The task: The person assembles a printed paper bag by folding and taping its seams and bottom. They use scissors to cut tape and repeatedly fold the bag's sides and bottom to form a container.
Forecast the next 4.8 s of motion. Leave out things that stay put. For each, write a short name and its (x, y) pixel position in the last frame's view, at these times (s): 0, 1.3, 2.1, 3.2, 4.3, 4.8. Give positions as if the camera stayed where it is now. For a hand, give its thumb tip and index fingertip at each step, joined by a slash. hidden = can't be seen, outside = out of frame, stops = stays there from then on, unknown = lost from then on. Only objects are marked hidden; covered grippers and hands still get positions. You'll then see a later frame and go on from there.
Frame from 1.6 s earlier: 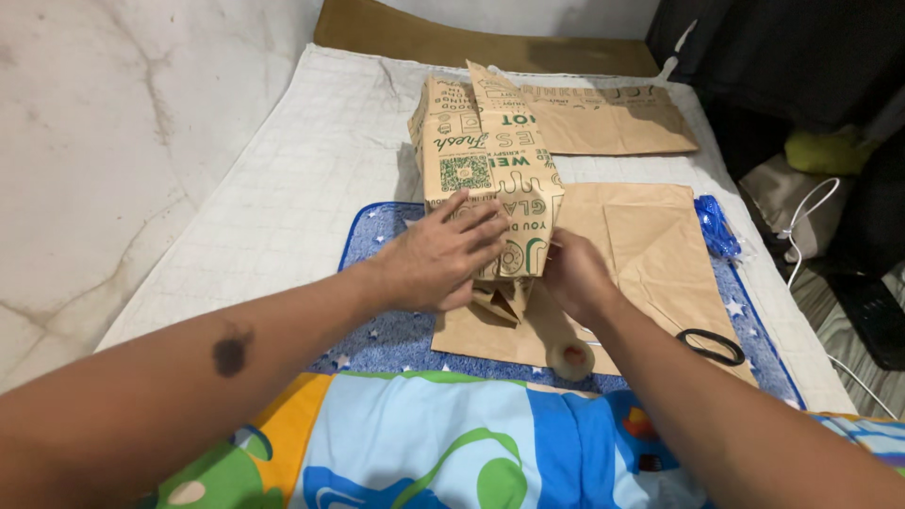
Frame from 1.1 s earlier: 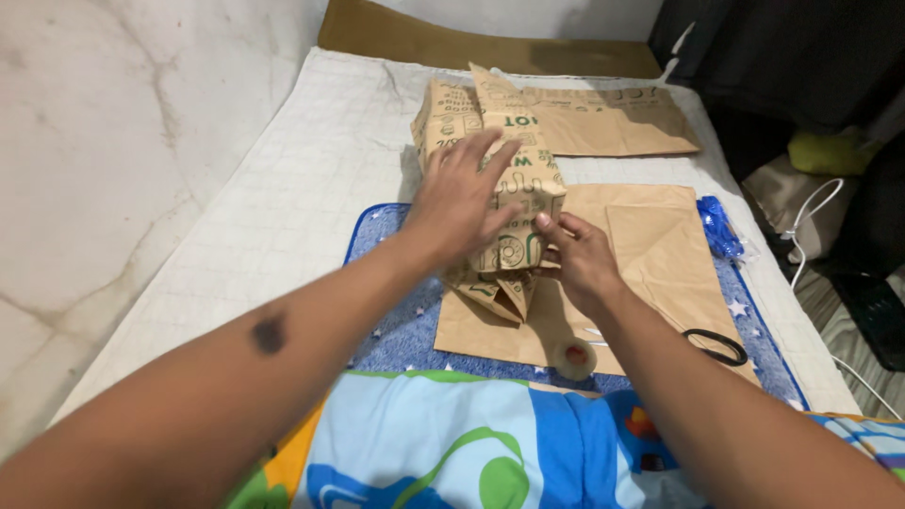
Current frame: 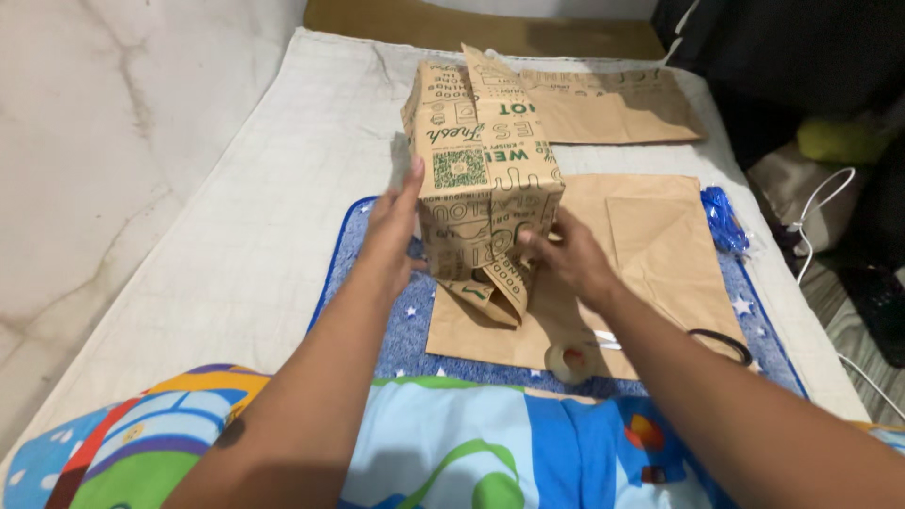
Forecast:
box wrapped in printed brown paper bag: (484, 184) (507, 199) (511, 198) (503, 196) (515, 194) (513, 194)
left hand: (423, 160)/(402, 178) (407, 215)/(391, 211) (479, 269)/(482, 251) (462, 243)/(482, 224) (503, 267)/(496, 185) (511, 272)/(519, 255)
right hand: (525, 231)/(530, 212) (541, 250)/(529, 199) (515, 304)/(536, 264) (500, 273)/(496, 259) (580, 207)/(586, 184) (578, 303)/(590, 304)

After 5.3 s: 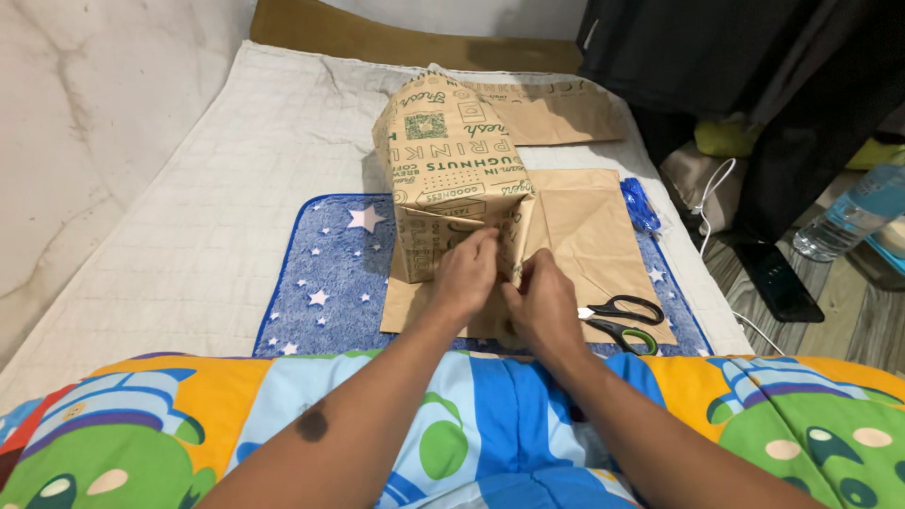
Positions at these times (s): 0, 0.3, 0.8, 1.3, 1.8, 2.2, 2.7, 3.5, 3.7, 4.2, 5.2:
box wrapped in printed brown paper bag: (452, 178) (450, 177) (453, 175) (448, 174) (446, 183) (445, 185) (450, 175) (448, 167) (446, 167) (440, 162) (450, 163)
left hand: (497, 240)/(498, 233) (518, 245)/(500, 245) (471, 236)/(466, 251) (492, 242)/(434, 161) (490, 259)/(449, 187) (463, 271)/(452, 257) (441, 217)/(428, 220) (457, 222)/(430, 161) (459, 216)/(430, 161) (463, 212)/(382, 138) (450, 237)/(398, 219)
right hand: (510, 290)/(528, 280) (500, 295)/(512, 262) (515, 216)/(491, 178) (499, 217)/(488, 181) (520, 229)/(535, 213) (512, 220)/(522, 238) (522, 200)/(530, 214) (476, 227)/(488, 234) (473, 223)/(485, 237) (472, 234)/(471, 216) (490, 205)/(504, 156)

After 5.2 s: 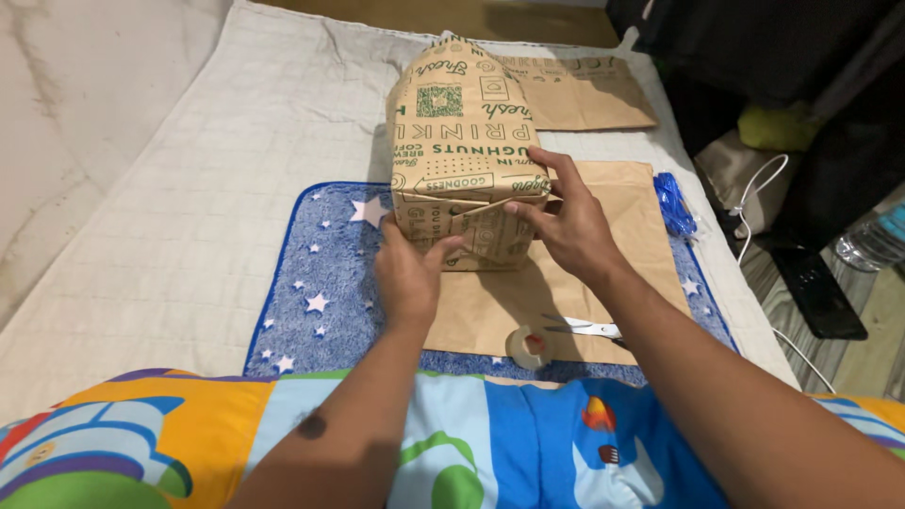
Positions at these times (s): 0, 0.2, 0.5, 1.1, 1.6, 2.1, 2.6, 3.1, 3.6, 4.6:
box wrapped in printed brown paper bag: (464, 156) (465, 155) (466, 153) (459, 150) (451, 156) (444, 156) (514, 175) (499, 173) (507, 184) (509, 188)
left hand: (460, 240)/(403, 217) (448, 238)/(403, 214) (449, 235)/(406, 223) (449, 233)/(394, 192) (421, 152)/(424, 166) (451, 290)/(445, 253) (412, 182)/(441, 194) (370, 177)/(392, 193) (385, 173)/(436, 183) (466, 242)/(441, 195)
right hand: (509, 207)/(528, 150) (511, 210)/(530, 154) (503, 255)/(514, 226) (487, 208)/(541, 133) (503, 170)/(488, 177) (573, 203)/(549, 201) (570, 201)/(539, 204) (574, 191)/(541, 189) (590, 163)/(566, 166) (569, 239)/(563, 220)

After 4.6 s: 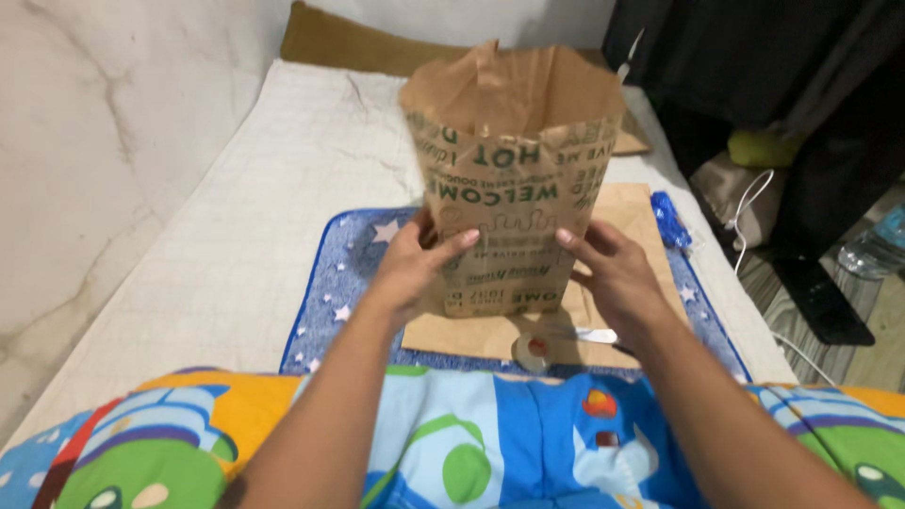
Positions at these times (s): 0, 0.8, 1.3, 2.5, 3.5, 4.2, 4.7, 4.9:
left hand: (473, 239)/(451, 205) (464, 210)/(454, 210) (456, 199)/(451, 208) (401, 123)/(399, 132) (468, 207)/(446, 167) (470, 204)/(443, 179) (472, 206)/(438, 183) (471, 207)/(433, 180)
right hand: (562, 236)/(557, 222) (554, 207)/(555, 218) (558, 204)/(554, 225) (556, 204)/(558, 218) (559, 201)/(563, 212) (552, 193)/(548, 208) (592, 37)/(580, 87) (640, 43)/(638, 65)

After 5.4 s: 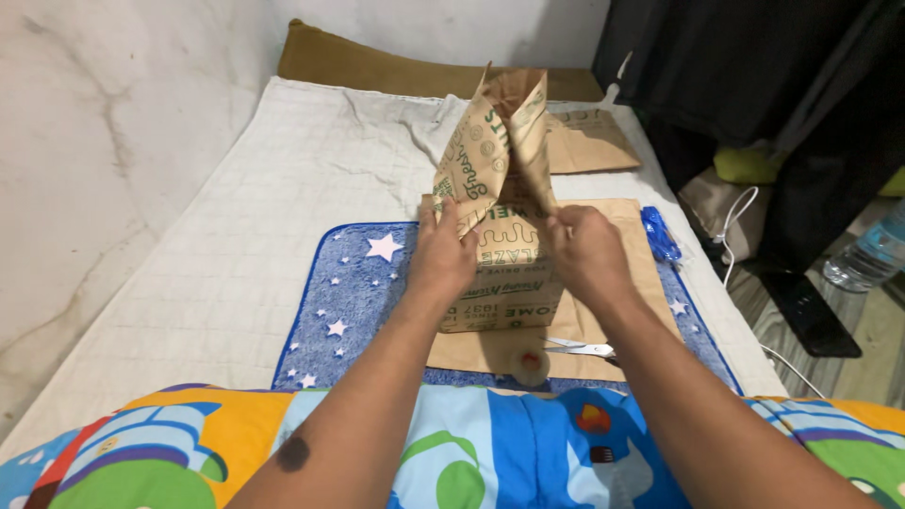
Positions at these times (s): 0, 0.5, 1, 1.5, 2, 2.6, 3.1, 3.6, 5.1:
left hand: (477, 228)/(447, 193) (443, 180)/(438, 198) (401, 47)/(445, 97) (460, 131)/(463, 148) (479, 135)/(481, 148) (480, 112)/(477, 138) (457, 177)/(435, 181) (417, 161)/(412, 173) (506, 167)/(462, 160)
right hand: (550, 216)/(550, 217) (586, 183)/(590, 162) (477, 228)/(479, 217) (481, 229)/(480, 206) (493, 219)/(513, 193) (502, 190)/(505, 165) (499, 173)/(502, 138) (500, 204)/(494, 169) (484, 261)/(487, 217)

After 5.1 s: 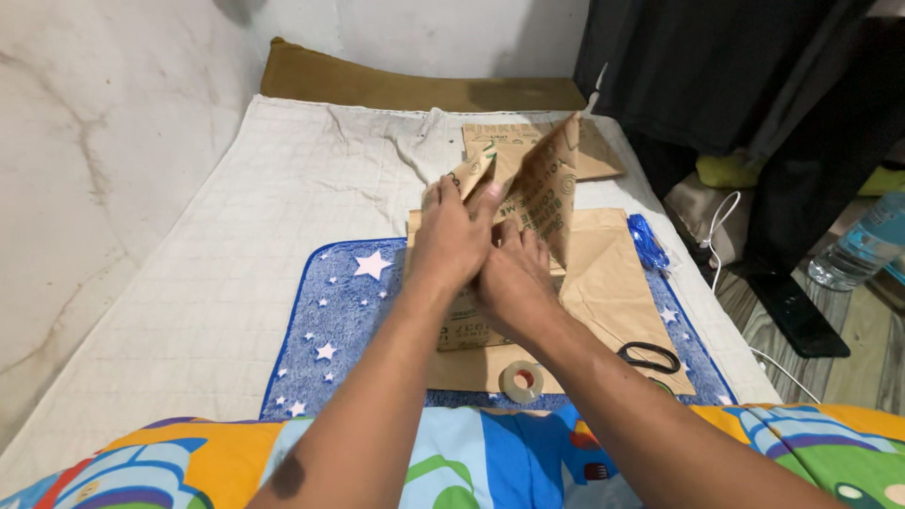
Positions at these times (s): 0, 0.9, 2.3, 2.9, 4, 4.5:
box wrapped in printed brown paper bag: (498, 247) (499, 242) (506, 243) (471, 239) (484, 259) (486, 261)
left hand: (490, 184)/(447, 177) (456, 185)/(435, 181) (401, 159)/(422, 157) (404, 240)/(409, 222) (474, 286)/(453, 277) (481, 275)/(460, 241)
right hand: (472, 277)/(473, 233) (469, 145)/(466, 144) (430, 216)/(464, 205) (472, 249)/(468, 195) (518, 246)/(518, 222) (510, 249)/(503, 226)

